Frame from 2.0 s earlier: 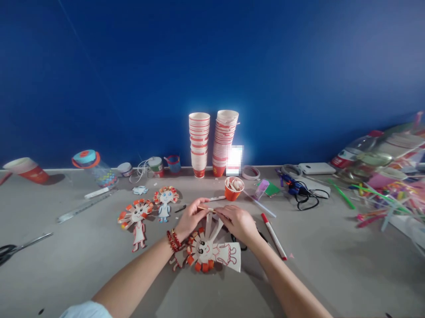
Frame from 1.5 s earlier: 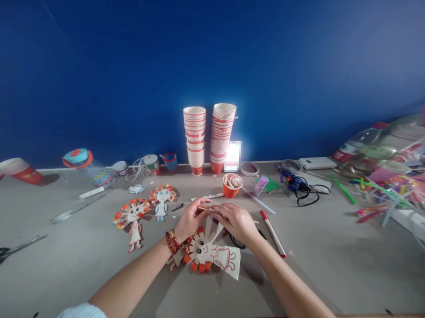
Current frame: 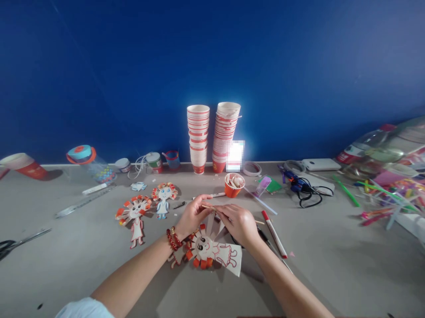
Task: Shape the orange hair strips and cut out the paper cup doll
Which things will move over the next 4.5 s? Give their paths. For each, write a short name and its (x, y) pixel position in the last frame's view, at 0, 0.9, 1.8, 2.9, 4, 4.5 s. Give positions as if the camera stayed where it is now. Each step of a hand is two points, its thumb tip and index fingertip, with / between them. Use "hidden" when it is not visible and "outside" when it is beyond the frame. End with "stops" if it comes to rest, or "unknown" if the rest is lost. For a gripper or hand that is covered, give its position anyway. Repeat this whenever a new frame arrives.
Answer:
left hand: (213, 208)/(213, 197) (213, 207)/(213, 214) stops
right hand: (221, 212)/(214, 210) (218, 213)/(213, 211) (220, 213)/(216, 214) stops

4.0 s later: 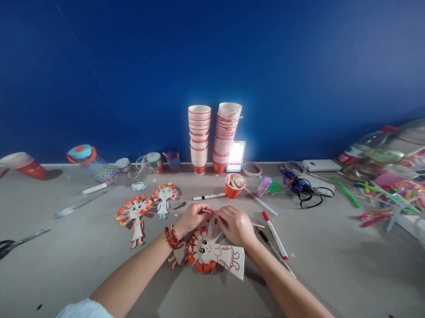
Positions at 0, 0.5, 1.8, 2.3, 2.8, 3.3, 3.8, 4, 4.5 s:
paper cup doll with orange hair strips and uncut body: (212, 252) (215, 251) (214, 245) (214, 244) (214, 244) (214, 242) (214, 241) stops

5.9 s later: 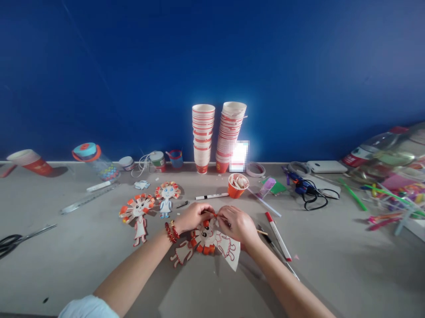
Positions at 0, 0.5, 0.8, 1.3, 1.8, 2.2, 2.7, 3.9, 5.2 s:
paper cup doll with orange hair strips and uncut body: (214, 237) (216, 237) (216, 237) (216, 236) (216, 238) (217, 234) (212, 238) (211, 238) (214, 249)
right hand: (221, 217)/(218, 219) (220, 216)/(219, 221) (220, 218)/(219, 222) (218, 218)/(218, 223) (217, 219)/(218, 225) (218, 216)/(217, 219) (221, 222)/(219, 216) (228, 219)/(227, 219) (225, 212)/(222, 215)

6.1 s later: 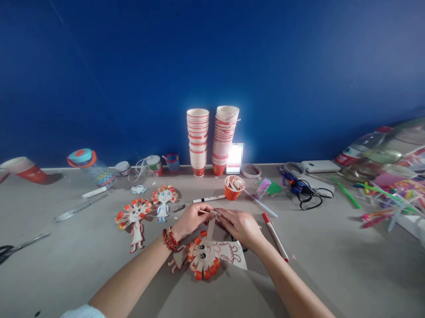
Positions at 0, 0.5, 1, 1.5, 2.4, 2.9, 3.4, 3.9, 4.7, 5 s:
thin wooden stick: (214, 213) (213, 215) (214, 216) (214, 217) (214, 218) (214, 220) (215, 223) (214, 220) stops
left hand: (216, 214)/(216, 215) (216, 216)/(213, 220) (216, 215)/(213, 221) (217, 218)/(215, 222) (218, 222)/(210, 223) (218, 223)/(209, 224) (216, 226)/(211, 227) (219, 223)/(210, 225) (219, 225)/(212, 226) (217, 219)/(213, 221)
right hand: (222, 218)/(214, 210) (220, 219)/(214, 218) (224, 221)/(220, 223) (221, 220)/(218, 220) (220, 220)/(215, 222) (221, 221)/(218, 222) (222, 226)/(221, 224) (218, 221)/(216, 218) stops

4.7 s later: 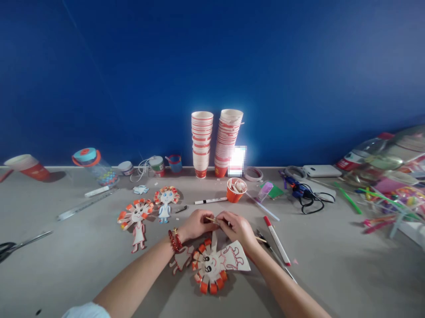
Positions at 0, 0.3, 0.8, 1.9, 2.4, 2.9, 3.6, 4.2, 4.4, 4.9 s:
left hand: (221, 227)/(214, 228) (220, 221)/(215, 223) (220, 220)/(217, 224) (218, 220)/(217, 221) (218, 217)/(216, 225) (219, 220)/(217, 226) (219, 222)/(218, 225) stops
right hand: (220, 221)/(218, 223) (222, 222)/(218, 222) (224, 223)/(219, 222) (224, 223)/(222, 226) stops

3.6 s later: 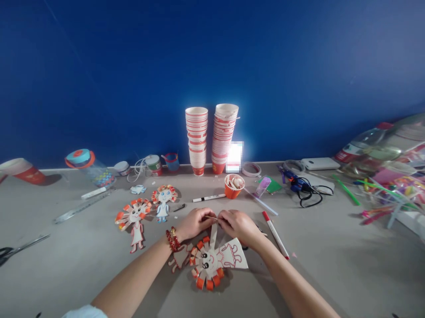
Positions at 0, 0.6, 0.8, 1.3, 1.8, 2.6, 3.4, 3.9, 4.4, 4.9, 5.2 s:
paper cup doll with orange hair strips and uncut body: (214, 260) (213, 263) (214, 264) (213, 261) (215, 260) (218, 261) (217, 257) (219, 255) (220, 254) (221, 253) (217, 248)

